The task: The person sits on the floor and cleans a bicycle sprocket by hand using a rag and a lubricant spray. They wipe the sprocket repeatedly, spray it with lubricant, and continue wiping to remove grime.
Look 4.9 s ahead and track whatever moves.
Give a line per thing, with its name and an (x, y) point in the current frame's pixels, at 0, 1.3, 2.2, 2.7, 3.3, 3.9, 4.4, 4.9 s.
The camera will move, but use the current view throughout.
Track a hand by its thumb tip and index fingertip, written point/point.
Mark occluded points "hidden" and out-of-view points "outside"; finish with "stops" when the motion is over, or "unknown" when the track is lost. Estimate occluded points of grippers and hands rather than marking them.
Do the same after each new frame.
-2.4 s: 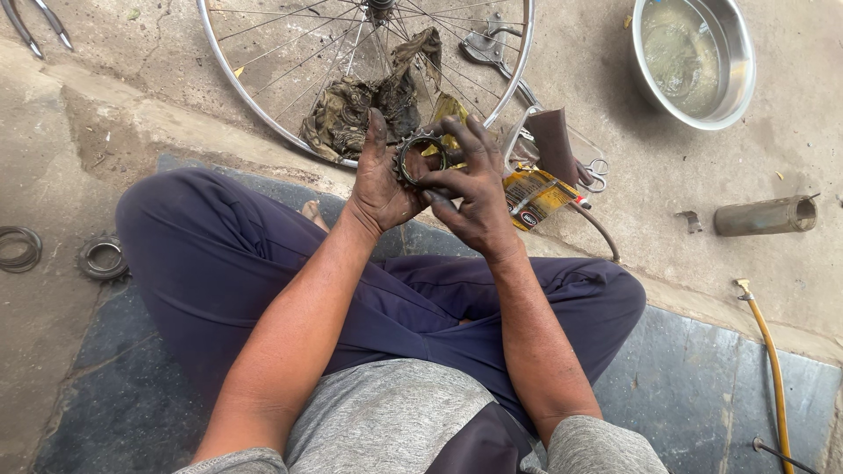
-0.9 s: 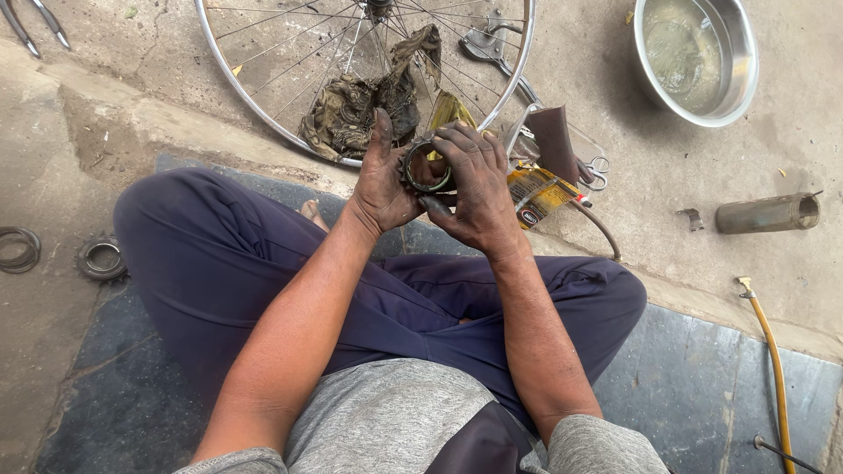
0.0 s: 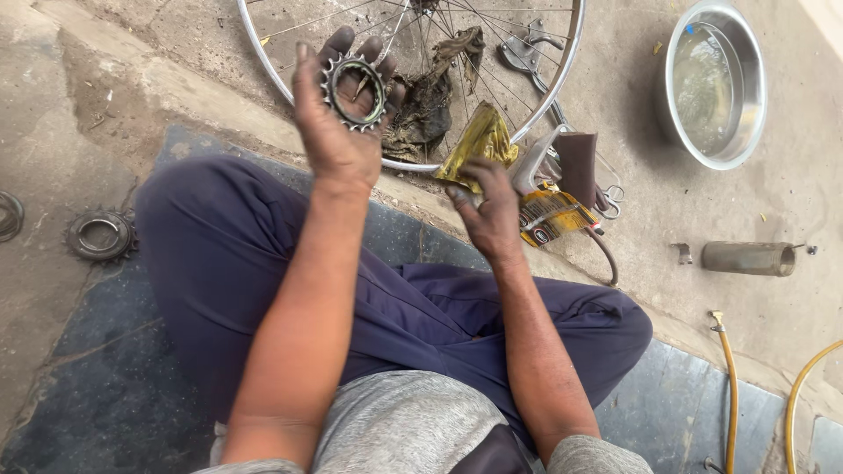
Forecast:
toothed metal sprocket ring: (354, 92) (347, 82) (455, 153) (456, 159) (459, 161) (457, 163) (460, 163) (475, 168)
left hand: (306, 52)/(347, 35) (280, 58)/(338, 32) (412, 89)/(486, 120) (419, 92)/(485, 126) (422, 95)/(486, 128) (422, 97)/(486, 132) (423, 94)/(487, 128) (431, 103)/(494, 124)
right hand: (448, 190)/(458, 171) (405, 135)/(415, 136) (457, 183)/(469, 178) (452, 189)/(461, 181) (466, 196)/(463, 190) (454, 199)/(448, 187) (442, 213)/(491, 155) (437, 202)/(514, 155)

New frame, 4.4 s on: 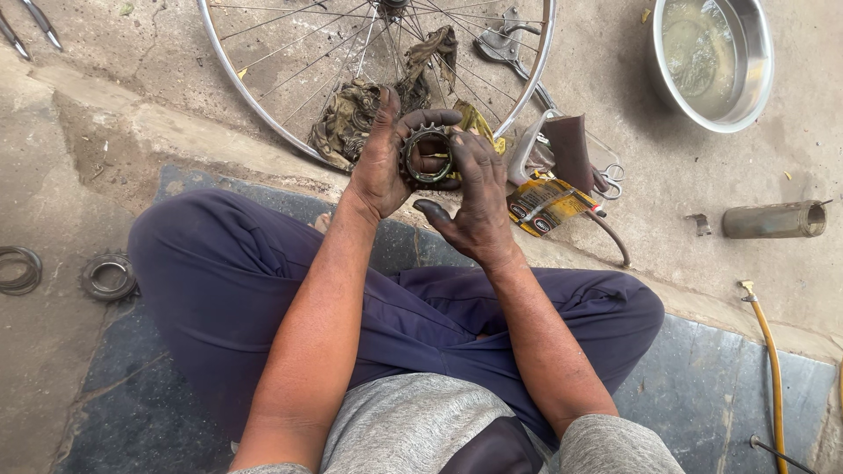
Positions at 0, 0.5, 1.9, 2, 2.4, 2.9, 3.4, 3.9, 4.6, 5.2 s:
toothed metal sprocket ring: (428, 155) (443, 159) (299, 80) (298, 79) (312, 85) (395, 122) (424, 150) stops
left hand: (378, 93)/(452, 117) (383, 101)/(458, 112) (235, 75)/(272, 45) (236, 76)/(274, 47) (246, 78)/(279, 53) (338, 82)/(398, 82) (378, 97)/(435, 109) (375, 96)/(441, 110) (379, 95)/(441, 109) (381, 97)/(443, 109)
right hand: (420, 207)/(456, 144) (414, 197)/(479, 141) (364, 127)/(379, 120) (361, 127)/(378, 120) (382, 120)/(385, 118) (456, 175)/(459, 166) (442, 182)/(444, 171) (431, 182)/(435, 171) (434, 187)/(429, 173) (439, 188)/(435, 171)

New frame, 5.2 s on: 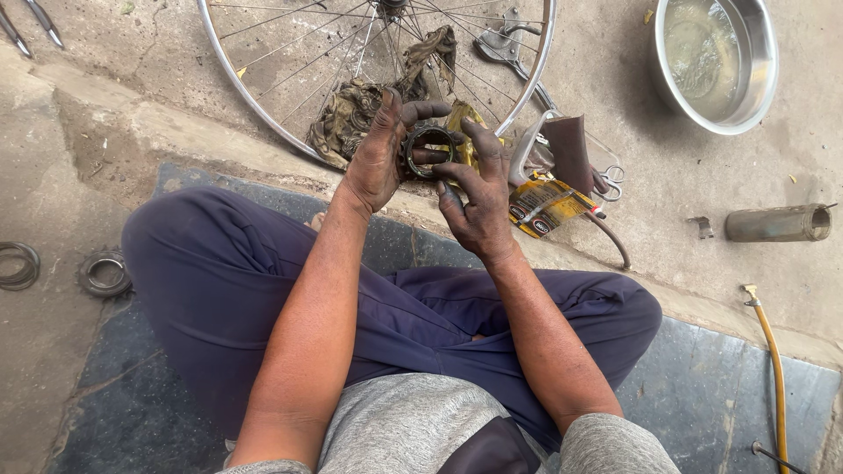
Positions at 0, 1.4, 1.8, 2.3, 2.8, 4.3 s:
toothed metal sprocket ring: (429, 151) (412, 135) (309, 85) (290, 83) (287, 81) (295, 82)
left hand: (382, 96)/(445, 108) (363, 93)/(409, 77) (246, 77)/(264, 51) (225, 82)/(260, 48) (222, 82)/(262, 46) (230, 82)/(273, 49)
right hand: (440, 188)/(436, 171) (474, 165)/(471, 157) (434, 176)/(434, 168) (394, 134)/(388, 108) (396, 133)/(388, 122) (373, 131)/(378, 126)

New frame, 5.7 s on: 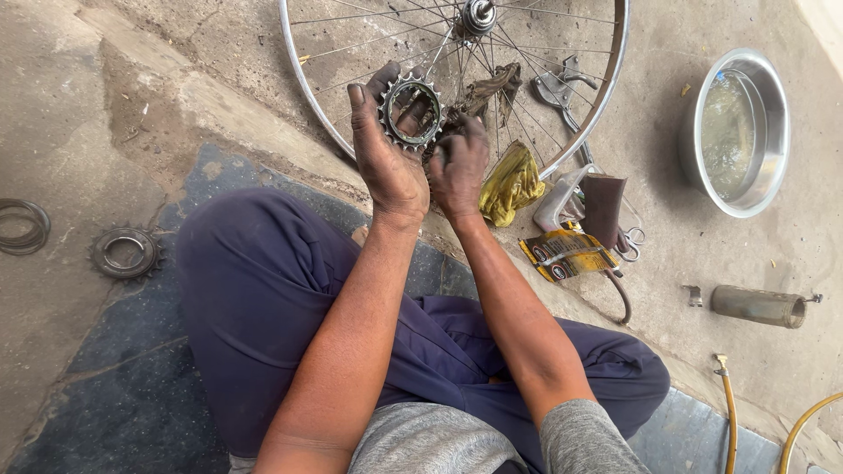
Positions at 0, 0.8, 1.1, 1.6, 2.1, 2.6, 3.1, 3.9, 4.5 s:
toothed metal sprocket ring: (411, 112) (503, 159) (514, 176) (527, 188) (526, 195) (525, 199) (522, 188) (407, 118) (399, 112)
left hand: (352, 100)/(393, 73) (474, 116)/(513, 122) (494, 132)/(526, 141) (531, 158)/(547, 154) (541, 166)/(548, 161) (535, 172)/(548, 162) (511, 149)/(541, 142) (352, 97)/(389, 63) (335, 95)/(385, 60)
right hand: (442, 151)/(444, 149) (529, 199)/(533, 189) (534, 195)/(535, 188) (526, 195)/(528, 190) (519, 196)/(524, 195) (516, 197)/(524, 194) (528, 201)/(524, 192) (462, 189)/(467, 177) (472, 156)/(484, 143)

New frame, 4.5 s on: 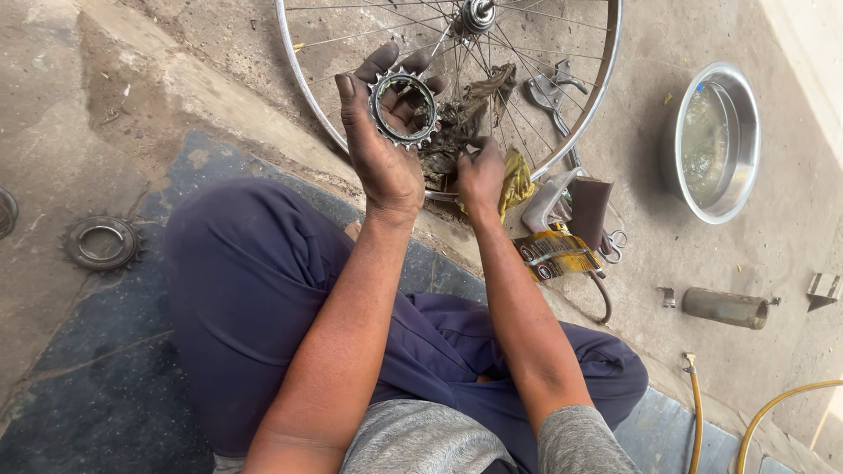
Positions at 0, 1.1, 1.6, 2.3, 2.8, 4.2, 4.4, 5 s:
left hand: (340, 84)/(392, 51) (357, 92)/(402, 59) stops
right hand: (464, 156)/(475, 144) (437, 176)/(429, 162) (432, 179)/(432, 165) (420, 172)/(440, 147) (423, 160)/(430, 154) (453, 147)/(455, 146) stops

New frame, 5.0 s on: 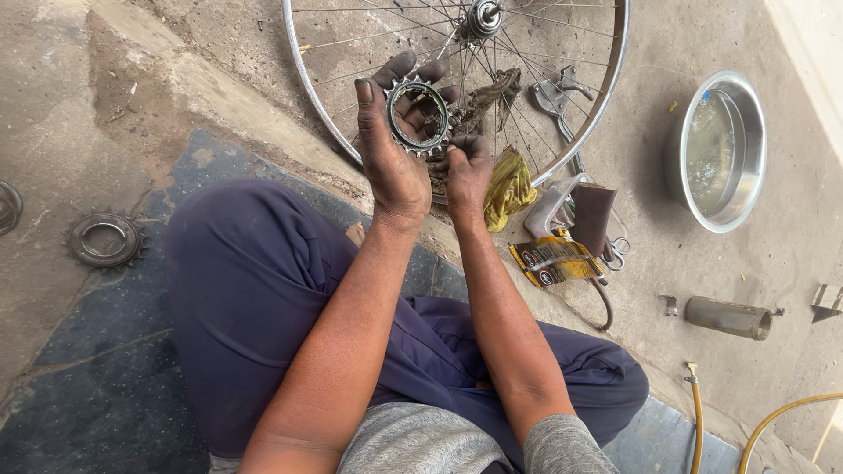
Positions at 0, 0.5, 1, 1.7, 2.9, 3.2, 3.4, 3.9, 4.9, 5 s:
toothed metal sprocket ring: (418, 116) (418, 116) (416, 115) (420, 115) (469, 152) (520, 205) (520, 220) (510, 233) stops
left hand: (363, 93)/(407, 60) (365, 93)/(408, 63) (362, 90)/(409, 60) (367, 90)/(413, 61) (420, 109)/(487, 102) (512, 148)/(551, 171) (531, 163)/(544, 196) (535, 180)/(538, 203) (534, 171)/(545, 199) (531, 171)/(543, 197)
right hand: (453, 146)/(454, 142) (456, 147)/(456, 144) (444, 186)/(434, 170) (430, 177)/(426, 161) (475, 196)/(471, 184) (545, 228)/(546, 218) (534, 229)/(542, 222) (506, 252)/(509, 245) (555, 260)/(542, 244) (552, 265)/(535, 250)

